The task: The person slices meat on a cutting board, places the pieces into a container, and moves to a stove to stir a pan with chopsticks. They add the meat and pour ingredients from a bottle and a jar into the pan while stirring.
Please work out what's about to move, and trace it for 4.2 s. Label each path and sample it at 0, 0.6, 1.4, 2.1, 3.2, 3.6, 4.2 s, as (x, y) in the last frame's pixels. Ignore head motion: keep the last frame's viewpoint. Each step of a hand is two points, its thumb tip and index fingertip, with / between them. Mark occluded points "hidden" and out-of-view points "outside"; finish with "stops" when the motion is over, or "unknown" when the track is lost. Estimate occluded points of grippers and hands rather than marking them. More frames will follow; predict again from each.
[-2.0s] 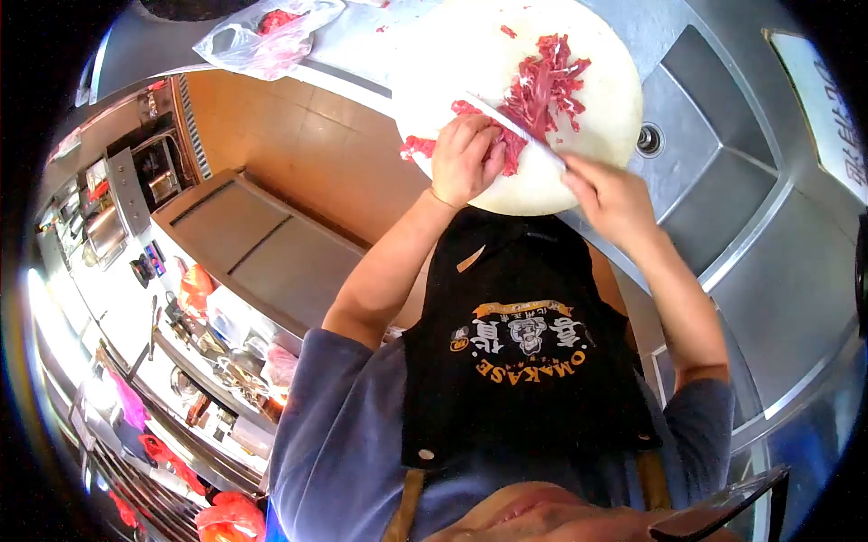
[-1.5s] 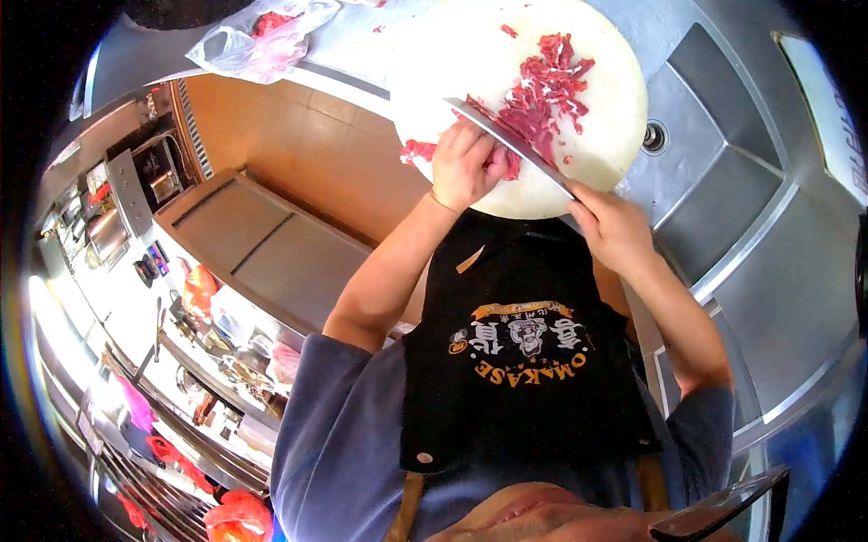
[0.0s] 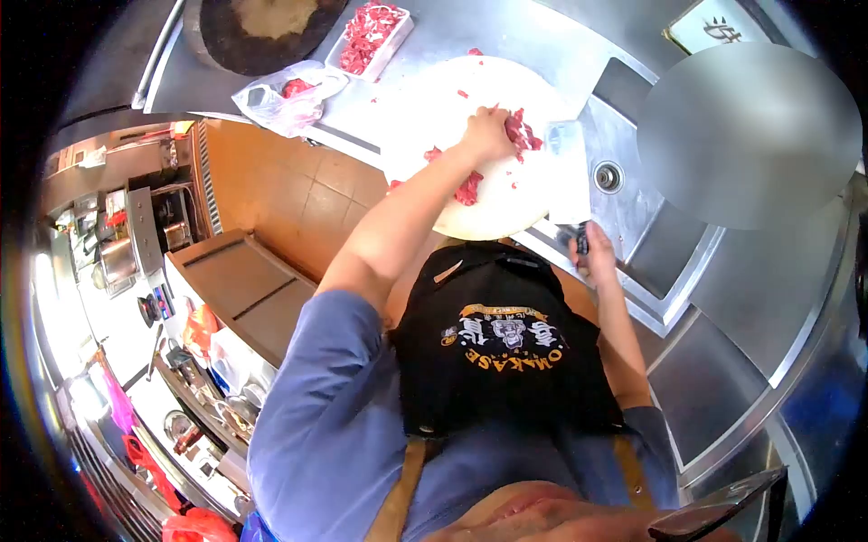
steel cleaver: (570, 183) (414, 51) (535, 146) (533, 143) hidden hidden hidden
handful of sliced raw meat: (519, 133) (322, 20) (359, 17) hidden hidden hidden hidden
left hand: (516, 148)/(508, 120) (345, 31)/(338, 17) (354, 16)/(344, 11) (389, 18)/(389, 11) (282, 297)/(285, 297) (246, 268)/(253, 271) (165, 244)/(170, 242)
right hand: (589, 221)/(577, 231) (396, 96)/(396, 91) (506, 201)/(516, 178) (578, 280)/(595, 271) (334, 205)/(341, 206) (256, 180)/(259, 180) (167, 179)/(169, 178)

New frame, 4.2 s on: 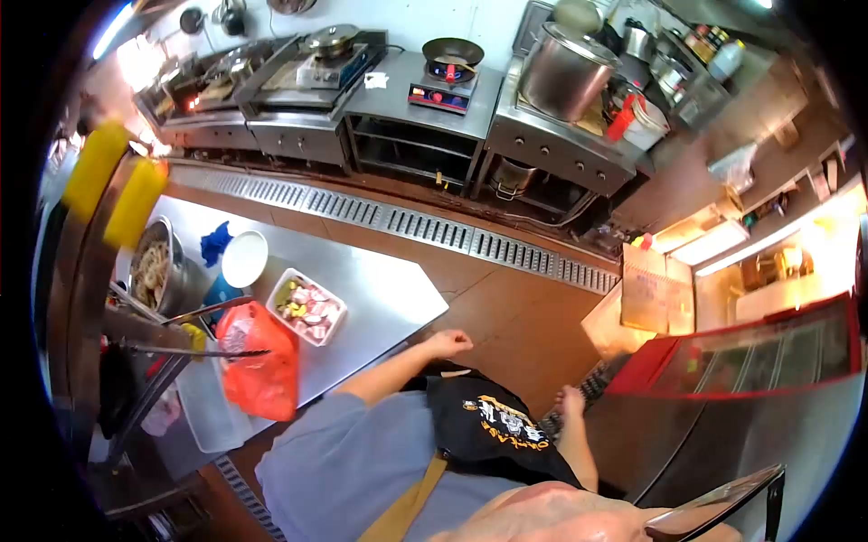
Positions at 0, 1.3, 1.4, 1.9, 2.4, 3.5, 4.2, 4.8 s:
pair of long wooden chopsticks: (456, 64) (456, 64) (456, 64) (480, 51) (478, 53) (474, 44) (470, 45) (478, 46)
left hand: (471, 347)/(468, 346) (389, 224)/(392, 227) (381, 210)/(383, 213) (377, 182)/(384, 185) (352, 149)/(355, 153) (349, 131)/(350, 134) stops
right hand: (564, 387)/(561, 390) (466, 85)/(477, 89) (466, 71)/(476, 75) (493, 43)/(490, 46) (487, 45)/(485, 47) (479, 34)/(478, 38) (474, 34)/(472, 38) (483, 36)/(481, 40)

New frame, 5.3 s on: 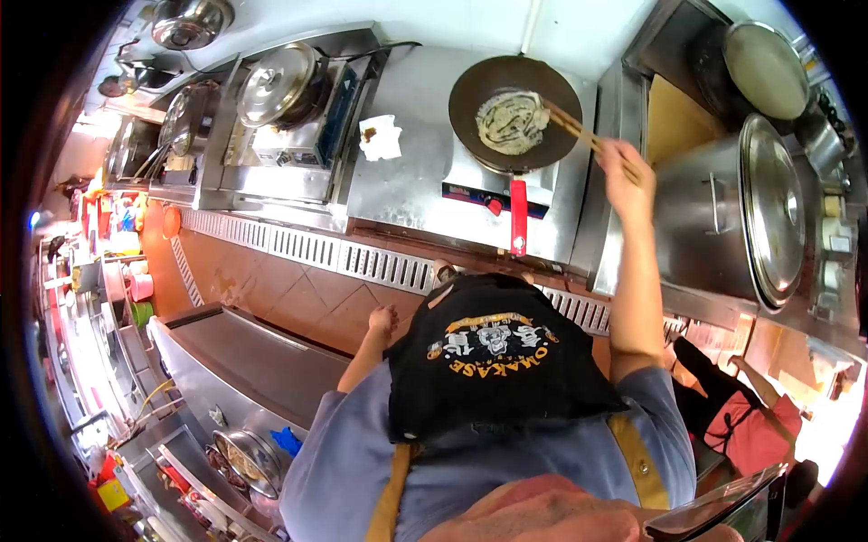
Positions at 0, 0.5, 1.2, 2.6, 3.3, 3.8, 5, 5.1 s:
pair of long wooden chopsticks: (587, 137) (577, 138) (582, 166) (589, 142) (610, 155) (586, 155) (562, 177) (585, 158)
left hand: (392, 304)/(393, 305) (397, 313)/(399, 315) (386, 300)/(388, 302) (391, 315)/(393, 315) (393, 314)/(394, 316) (416, 340)/(419, 341) (380, 339)/(382, 340) (375, 340)/(377, 341)
right hand: (609, 147)/(605, 148) (593, 141)/(588, 142) (603, 166)/(594, 167) (605, 140)/(600, 144) (631, 160)/(621, 161) (622, 146)/(611, 149) (596, 177)/(585, 177) (610, 166)/(602, 164)

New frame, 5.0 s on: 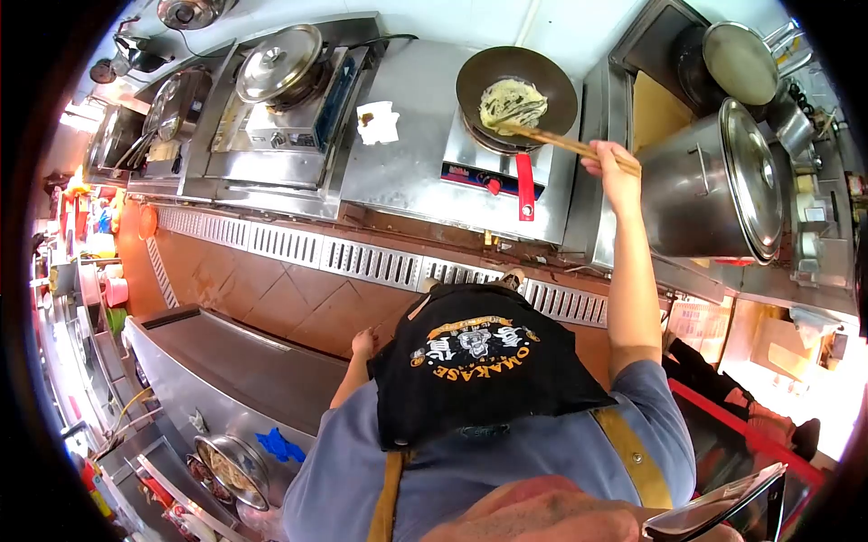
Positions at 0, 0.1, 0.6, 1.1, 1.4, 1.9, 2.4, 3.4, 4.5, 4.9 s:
pair of long wooden chopsticks: (570, 145) (588, 131) (576, 129) (585, 117) (589, 122) (582, 149) (599, 150) (585, 142) (561, 135) (605, 139)
left hand: (374, 328)/(375, 328) (369, 329)/(371, 330) (368, 314)/(372, 316) (391, 329)/(396, 331) (396, 326)/(401, 328) (387, 315)/(391, 318) (383, 316)/(386, 318) (395, 323)/(401, 326) (396, 319)/(398, 322) (393, 316)/(396, 318)
right hand: (602, 143)/(591, 145) (612, 136)/(604, 136) (593, 127)/(584, 127) (596, 111)/(587, 111) (613, 123)/(603, 123) (615, 150)/(605, 150) (622, 155)/(613, 157) (600, 139)/(591, 140) (591, 137)/(584, 137) (630, 150)/(622, 149)

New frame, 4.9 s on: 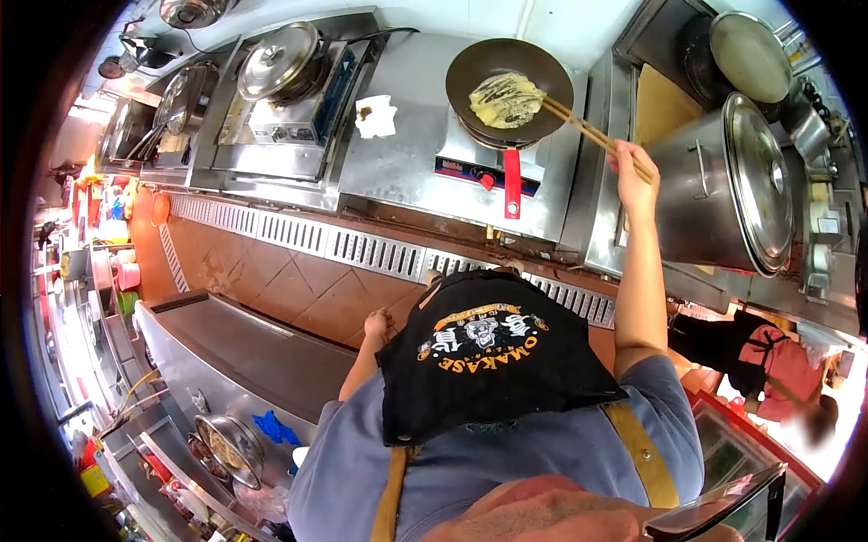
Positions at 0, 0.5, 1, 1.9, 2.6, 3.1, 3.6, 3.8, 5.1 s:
pair of long wooden chopsticks: (594, 134) (589, 138) (560, 140) (579, 119) (564, 105) (565, 117) (599, 133) (601, 140) (586, 133)
right hand: (621, 146)/(614, 144) (616, 141)/(607, 142) (592, 137)/(584, 138) (591, 121)/(586, 120) (576, 98)/(572, 97) (592, 111)/(584, 112) (619, 143)/(611, 143) (621, 142)/(614, 141) (603, 128)/(595, 127)

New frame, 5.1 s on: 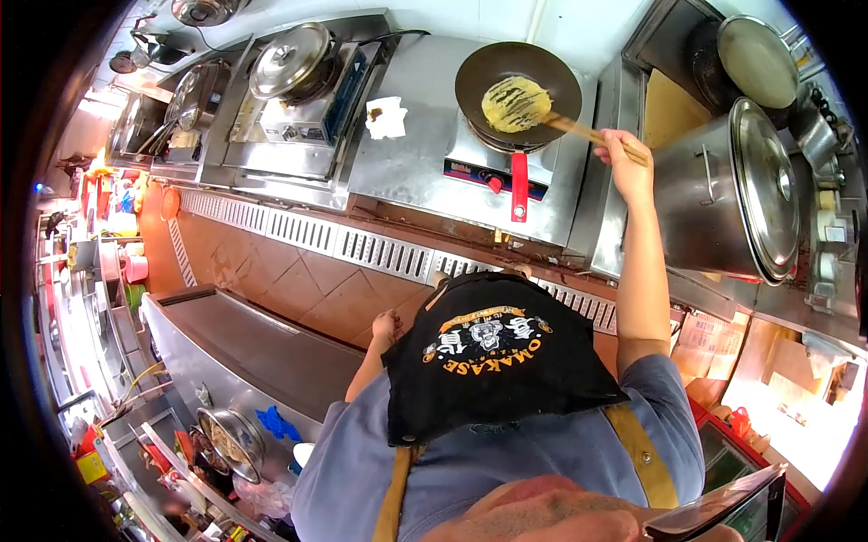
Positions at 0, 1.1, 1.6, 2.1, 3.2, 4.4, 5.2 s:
pair of long wooden chopsticks: (593, 137) (562, 117) (587, 114) (598, 148) (582, 146) (578, 127) (577, 114)
right hand: (610, 132)/(602, 132) (590, 112)/(585, 111) (590, 112)/(583, 113) (619, 149)/(612, 151) (608, 139)/(601, 142) (586, 121)/(584, 125) (582, 115)/(579, 116)

